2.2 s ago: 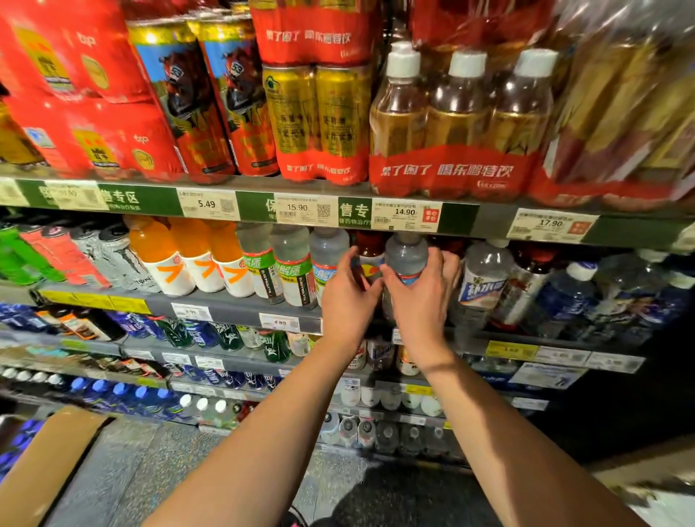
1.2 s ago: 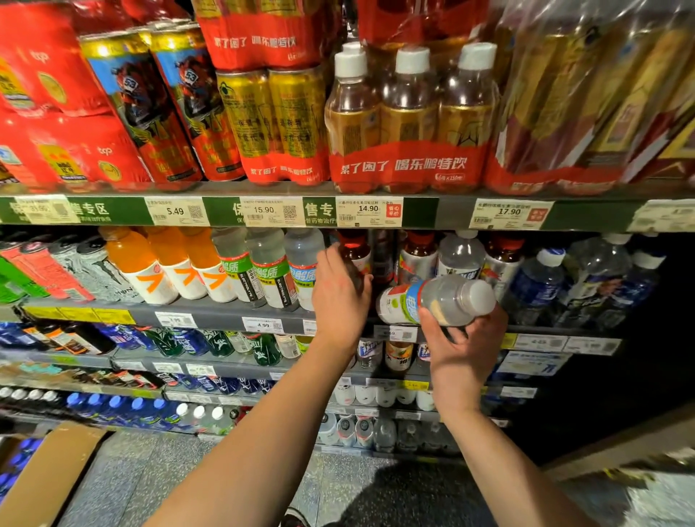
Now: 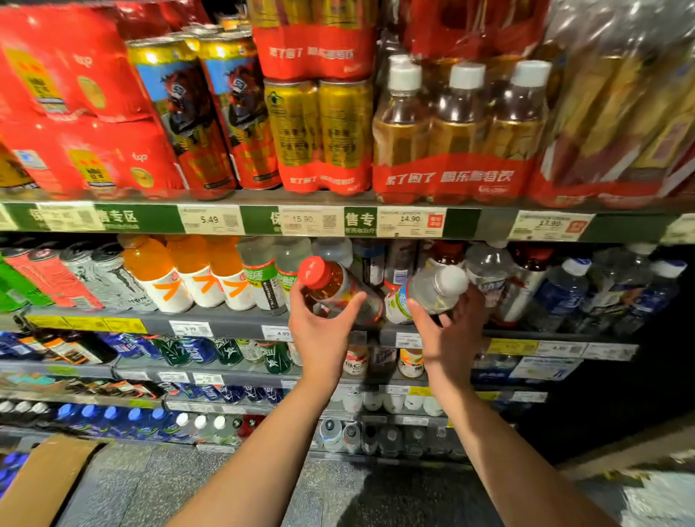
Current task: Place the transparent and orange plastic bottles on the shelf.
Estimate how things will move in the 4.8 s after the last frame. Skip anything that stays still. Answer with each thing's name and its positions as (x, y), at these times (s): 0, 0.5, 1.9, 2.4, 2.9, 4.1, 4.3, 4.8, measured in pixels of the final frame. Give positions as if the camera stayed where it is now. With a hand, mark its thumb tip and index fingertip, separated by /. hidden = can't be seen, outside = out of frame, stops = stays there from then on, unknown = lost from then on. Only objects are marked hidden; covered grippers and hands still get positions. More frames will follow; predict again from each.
cloudy electrolyte bottle with light blue and white label: (424, 293) (375, 275) stops
red-capped bottle with silver label: (339, 291) (296, 298) (397, 299) (407, 286) stops
clear bottle with blue and orange label: (488, 276) (488, 276) (488, 276) (489, 277) (487, 279) (498, 306) (535, 321) (646, 348)
left hand: (363, 291)/(320, 272) (315, 305)/(283, 278) (429, 306)/(382, 285) (434, 291)/(394, 273) (439, 289)/(397, 269) (435, 317)/(426, 299) (465, 323)/(467, 309) (538, 298)/(501, 275)
right hand: (408, 298)/(456, 271) (362, 279)/(388, 268) (455, 310)/(463, 296) (479, 304)/(516, 264) (473, 291)/(513, 256) (471, 311)/(528, 294) (515, 325)/(582, 316) (632, 361)/(688, 344)

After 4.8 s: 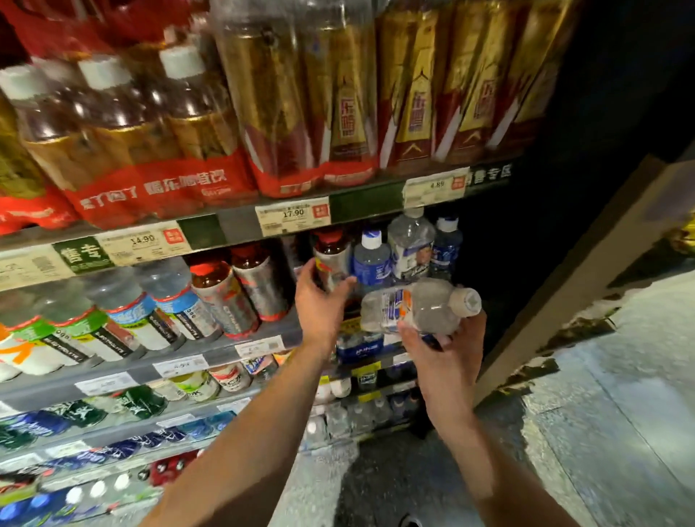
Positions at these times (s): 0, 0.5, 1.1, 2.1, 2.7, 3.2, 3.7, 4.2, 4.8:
clear bottle with blue and orange label: (418, 308) (405, 296) (348, 275) (331, 267) stops
red-capped bottle with silver label: (332, 261) (312, 276) (292, 278) stops
tall clear bottle with picture label: (410, 246) (410, 246) (410, 246) (410, 246) (412, 242) (437, 271) (483, 282) (488, 282) (413, 262)
small bottle with dark blue label: (372, 263) (372, 263) (372, 263) (372, 263) (372, 263) (376, 263) (386, 258) (387, 265) (336, 298)
left hand: (353, 277)/(322, 261) (335, 289)/(300, 282) (321, 290)/(277, 278) (330, 316)/(307, 303) (388, 294)/(365, 263) (399, 282)/(362, 249) (407, 272)/(377, 252) (417, 271)/(377, 250) (365, 302)/(306, 283)
right hand: (401, 325)/(443, 296) (392, 316)/(429, 280) (328, 297)/(360, 249) (346, 285)/(366, 266) (394, 249)/(441, 224) (426, 291)/(461, 259) (475, 306)/(509, 271) (477, 305)/(510, 269) (403, 273)/(435, 245)

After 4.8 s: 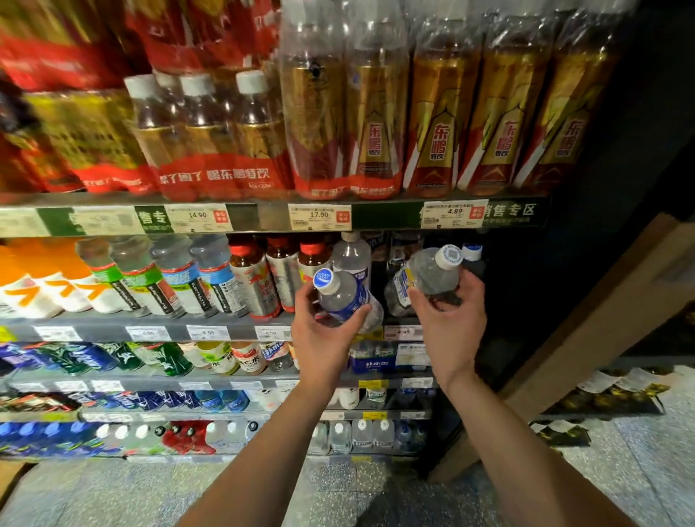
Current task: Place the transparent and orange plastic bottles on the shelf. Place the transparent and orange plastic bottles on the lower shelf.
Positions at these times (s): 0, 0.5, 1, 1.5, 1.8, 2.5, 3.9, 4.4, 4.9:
tall clear bottle with picture label: (422, 279) (386, 272) (390, 271) stops
small bottle with dark blue label: (346, 299) (313, 309) (311, 319) (381, 314) (419, 299) (438, 277) (430, 279) stops
small bottle with dark blue label: (471, 262) (471, 262) (471, 262) (471, 262) (465, 275) stops
left hand: (370, 306)/(323, 280) (334, 318)/(299, 281) (327, 331)/(298, 296) (402, 329)/(365, 292) (442, 310)/(398, 283) (461, 290)/(419, 265) (432, 305)/(414, 284) (375, 343)/(369, 326) (267, 414)/(258, 396)
right hand: (411, 288)/(449, 268) (369, 270)/(400, 257) (378, 295)/(399, 281) (443, 299)/(452, 291) (451, 293)/(485, 271) (451, 298)/(481, 284) (451, 299)/(480, 281) (439, 331)/(460, 316) (325, 398)/(342, 386)

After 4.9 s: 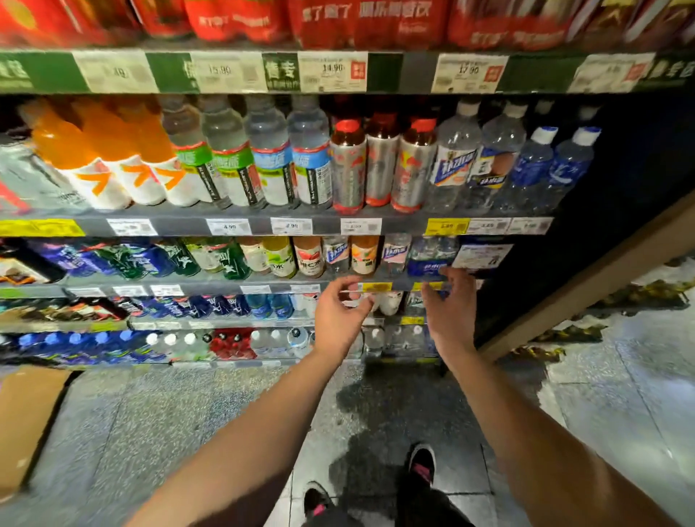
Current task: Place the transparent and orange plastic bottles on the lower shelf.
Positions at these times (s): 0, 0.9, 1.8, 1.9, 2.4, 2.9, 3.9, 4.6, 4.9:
clear bottle with blue and pink label: (395, 253) (396, 251) (398, 250) (405, 258) (439, 284) (415, 265) (398, 246) (399, 253) (399, 253)
orange drink bottle with white cap: (364, 254) (364, 252) (364, 249) (365, 247) (367, 243) (342, 265) (303, 282) (281, 289) (289, 287)
clear bottle with blue and pink label: (337, 254) (337, 254) (337, 254) (337, 254) (337, 254) (337, 254) (337, 254) (339, 248) (357, 250)
left hand: (372, 296)/(359, 281) (383, 268)/(360, 249) (374, 263)/(358, 248) (378, 259)/(359, 250) (385, 251)/(362, 250) (368, 269)/(335, 262) (324, 290)/(295, 279) (301, 299)/(275, 285) (308, 297)/(283, 283)
right hand: (425, 281)/(438, 272) (387, 264)/(412, 240) (381, 257)/(403, 246) (391, 262)/(415, 254) (427, 285)/(452, 278) (403, 272)/(427, 260) (377, 247)/(414, 241) (324, 254)/(352, 244) (343, 256)/(378, 249)

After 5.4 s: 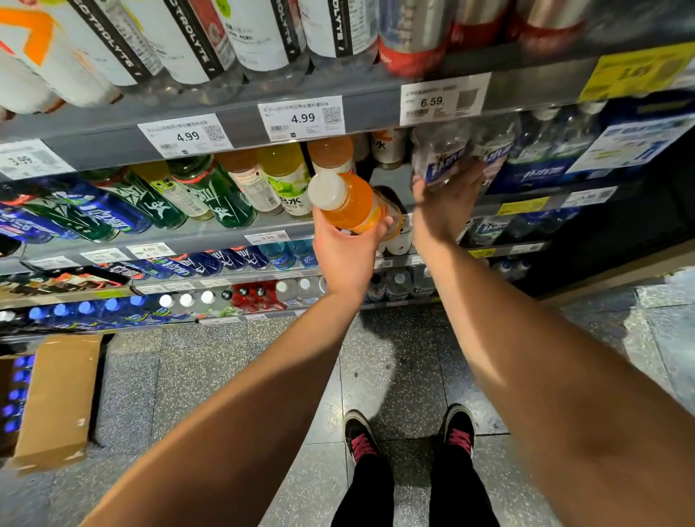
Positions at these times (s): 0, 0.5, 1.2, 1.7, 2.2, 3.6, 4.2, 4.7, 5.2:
orange drink bottle with white cap: (355, 205) (375, 167) (397, 163) stops
peach-colored bottle with red fruit label: (332, 155) (332, 155) (332, 155) (334, 173) (340, 167) stops
yellow drink bottle with lime label: (288, 179) (288, 179) (288, 179) (290, 176) (292, 173) (305, 170) (328, 193) (357, 206) (378, 227)
peach-colored bottle with red fruit label: (252, 183) (252, 183) (252, 183) (252, 183) (252, 183) (245, 176) (246, 172) (280, 166) (306, 167)
left hand: (392, 218)/(343, 200) (407, 178)/(362, 162) (374, 213)/(361, 206) (305, 198)/(271, 181) (310, 196)/(278, 183) (267, 190)/(237, 179) (277, 176)/(240, 177) (308, 181)/(282, 180) (329, 185)/(304, 176)
right hand: (419, 175)/(475, 163) (454, 208)/(470, 195) (431, 230)/(436, 221) (328, 193)/(363, 168) (330, 177)/(365, 160) (284, 187)/(332, 167) (292, 205)/(343, 189) (316, 219)/(365, 202) (337, 240)/(383, 221)

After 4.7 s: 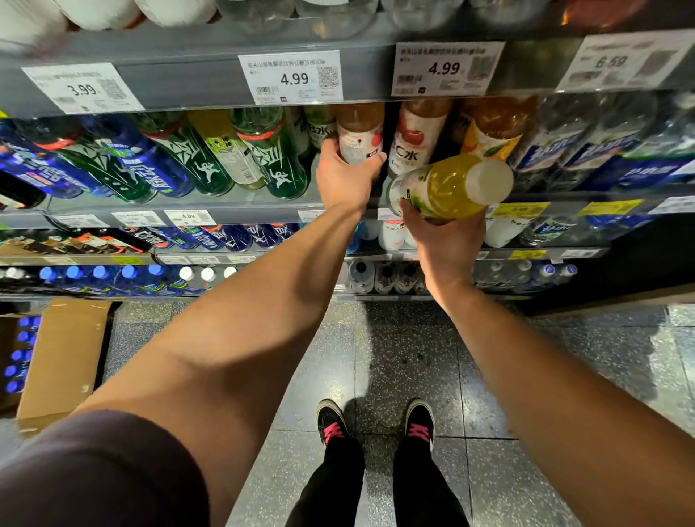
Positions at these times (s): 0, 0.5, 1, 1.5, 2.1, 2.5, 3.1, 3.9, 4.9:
yellow drink bottle with lime label: (447, 188) (471, 214) (461, 206) (370, 163) (342, 139) (345, 145) stops
peach-colored bottle with red fruit label: (361, 134) (390, 139) (402, 142) (385, 137) stops
green sports drink bottle with red ring: (270, 153) (270, 153) (270, 153) (270, 153) (270, 153) (271, 144) (285, 148) (336, 183) (404, 225)
yellow drink bottle with lime label: (229, 150) (229, 150) (229, 150) (229, 150) (229, 150) (229, 150) (229, 150) (229, 143) (253, 145)
left hand: (382, 155)/(350, 152) (403, 162)/(373, 149) (401, 181)/(375, 157) (304, 182)/(287, 169) (296, 171)/(258, 163) (295, 149)/(258, 150) (252, 185)/(260, 176) (253, 164)/(216, 150) (280, 164)/(243, 152)
right hand: (399, 198)/(450, 185) (424, 225)/(467, 209) (416, 221)/(461, 202) (336, 185)/(389, 157) (315, 155)/(373, 124) (339, 172)/(380, 147) (263, 171)/(313, 136) (291, 195)/(328, 192) (351, 237)/(375, 231)

